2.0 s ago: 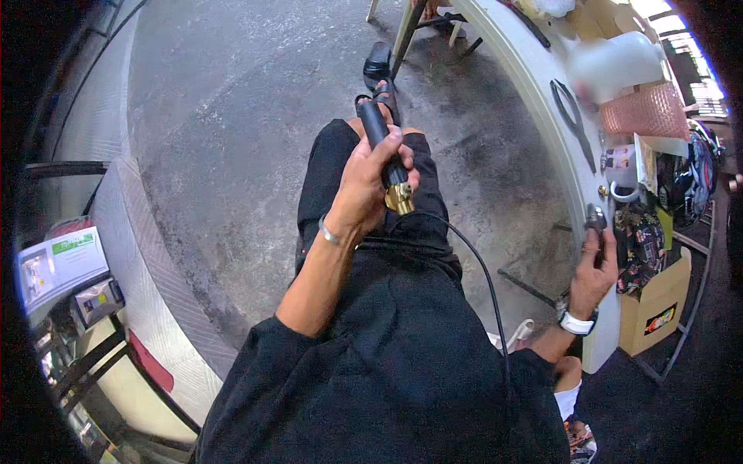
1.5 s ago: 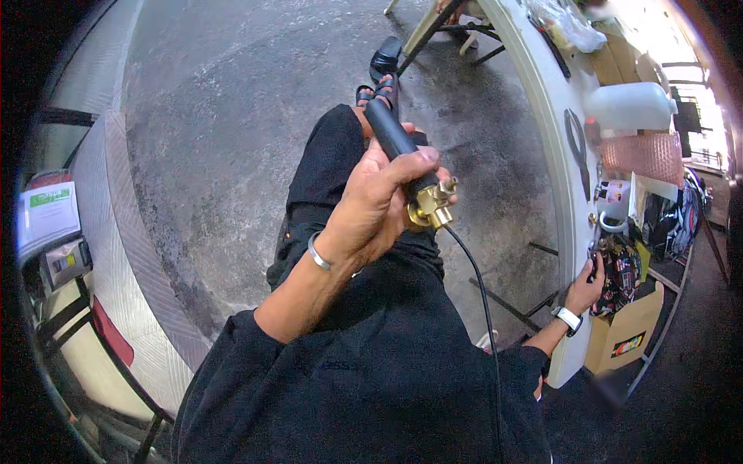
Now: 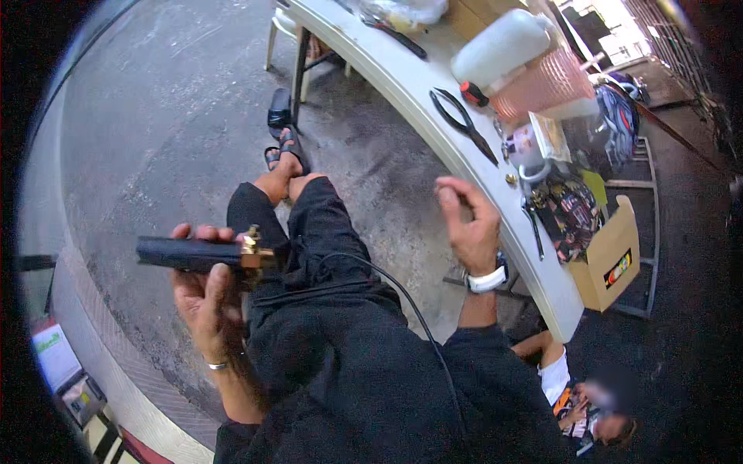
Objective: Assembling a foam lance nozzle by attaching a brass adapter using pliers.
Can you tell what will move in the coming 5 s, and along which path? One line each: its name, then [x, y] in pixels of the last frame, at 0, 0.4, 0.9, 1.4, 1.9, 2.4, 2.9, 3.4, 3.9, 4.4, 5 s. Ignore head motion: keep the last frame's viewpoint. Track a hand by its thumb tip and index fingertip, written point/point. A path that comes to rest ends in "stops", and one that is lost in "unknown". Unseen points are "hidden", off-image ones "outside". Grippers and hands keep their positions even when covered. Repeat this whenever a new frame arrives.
black and brass foam lance nozzle: [211, 255] [242, 247] [248, 259] [216, 280] [224, 259] [231, 266] [211, 278] [243, 284] [256, 304] [229, 293] [266, 305]
silver quick-connect fitting: [497, 124] [497, 124] [497, 124] [497, 124] [497, 124] [497, 124] [497, 119] [334, 290] [318, 315] [294, 324] [278, 325]
left hand: [226, 268]/[188, 223] [254, 256]/[211, 231] [281, 272]/[271, 210] [228, 310]/[234, 246] [233, 280]/[247, 230] [244, 286]/[259, 238] [237, 290]/[249, 246] [310, 310]/[282, 245] [331, 331]/[296, 260] [234, 309]/[262, 306] [312, 322]/[307, 294]
right hand: [444, 195]/[442, 186] [301, 282]/[285, 269] [310, 289]/[295, 284] [390, 240]/[384, 222] [547, 203]/[539, 198] [521, 158]/[523, 147] [500, 124]/[503, 112] [377, 293]/[377, 259] [345, 324]/[342, 296] [340, 326]/[339, 296] [339, 330]/[340, 299]

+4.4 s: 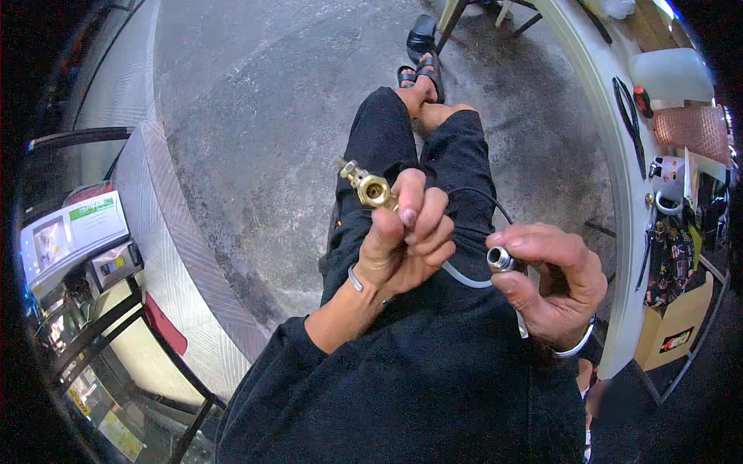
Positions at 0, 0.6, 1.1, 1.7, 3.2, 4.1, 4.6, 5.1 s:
black and brass foam lance nozzle: [371, 191] [412, 220] [405, 232] [404, 235] [421, 238] [419, 223] [415, 226] [409, 239]
silver quick-connect fitting: [500, 259] [477, 254] [480, 246] [472, 254] [517, 224] [494, 247] [487, 228] [486, 210]
left hand: [374, 211]/[404, 219] [468, 259]/[465, 225] [471, 267]/[478, 231] [463, 274]/[473, 235] [501, 277]/[475, 261] [449, 270]/[454, 261] [496, 268]/[467, 253] [527, 257]/[485, 244]
right hand: [498, 276]/[516, 241] [492, 279]/[511, 245] [487, 272]/[494, 238] [484, 281]/[491, 252] [557, 239]/[534, 204] [526, 275]/[525, 230] [508, 253]/[519, 223] [509, 230]/[519, 198]

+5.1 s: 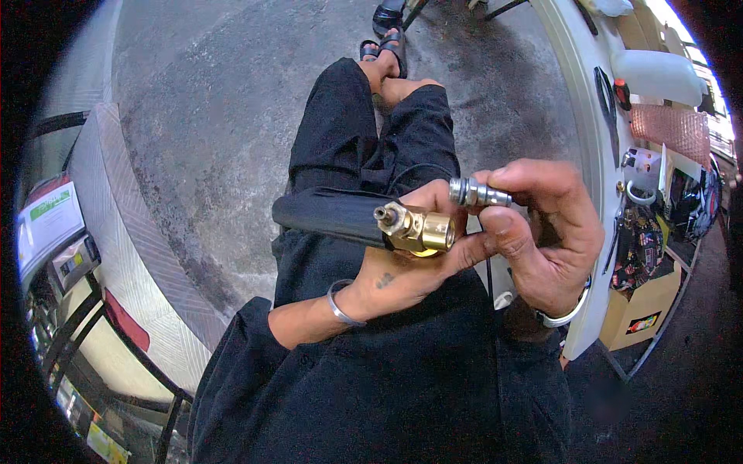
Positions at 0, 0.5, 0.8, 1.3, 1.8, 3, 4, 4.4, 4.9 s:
silver quick-connect fitting: [477, 194] [468, 204] [445, 203] [442, 200] [482, 231] [497, 240] [493, 232] stops
left hand: [501, 241]/[455, 226] [494, 243]/[455, 226] [481, 251]/[458, 224] [463, 240]/[447, 235] [487, 242]/[460, 229] [484, 246]/[461, 229] [479, 240]/[457, 227] stops
right hand: [487, 214]/[499, 179] [478, 224]/[489, 186] [461, 235]/[473, 183] [459, 233]/[465, 182] [494, 269]/[508, 215] [486, 258]/[506, 225] [479, 249]/[491, 209] [479, 243]/[497, 206] [477, 241]/[504, 217]

